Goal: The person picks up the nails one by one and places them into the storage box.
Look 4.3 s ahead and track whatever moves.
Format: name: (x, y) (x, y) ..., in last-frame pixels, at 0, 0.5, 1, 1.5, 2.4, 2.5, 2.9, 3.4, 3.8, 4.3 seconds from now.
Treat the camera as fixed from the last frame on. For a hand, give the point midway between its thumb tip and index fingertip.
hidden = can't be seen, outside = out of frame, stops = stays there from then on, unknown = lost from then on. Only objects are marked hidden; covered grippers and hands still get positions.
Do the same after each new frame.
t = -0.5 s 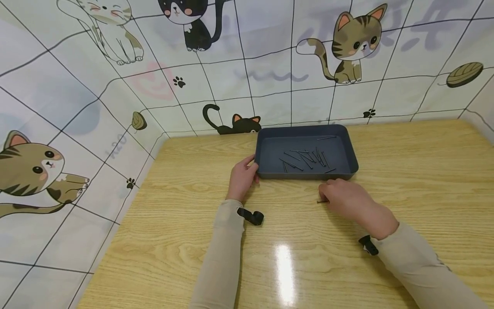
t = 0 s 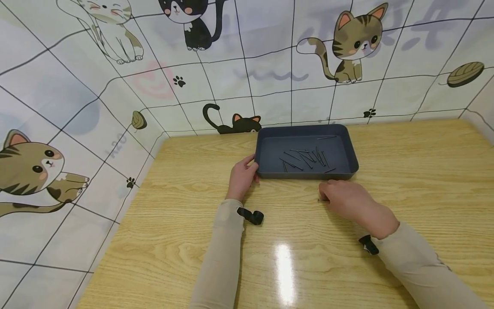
small dark metal nail: (323, 201) (320, 195) (317, 180) (306, 157) (286, 157) (284, 157) (277, 157) stops
right hand: (330, 202) (325, 198) (319, 184) (309, 161) (289, 152) (287, 153) (283, 156) stops

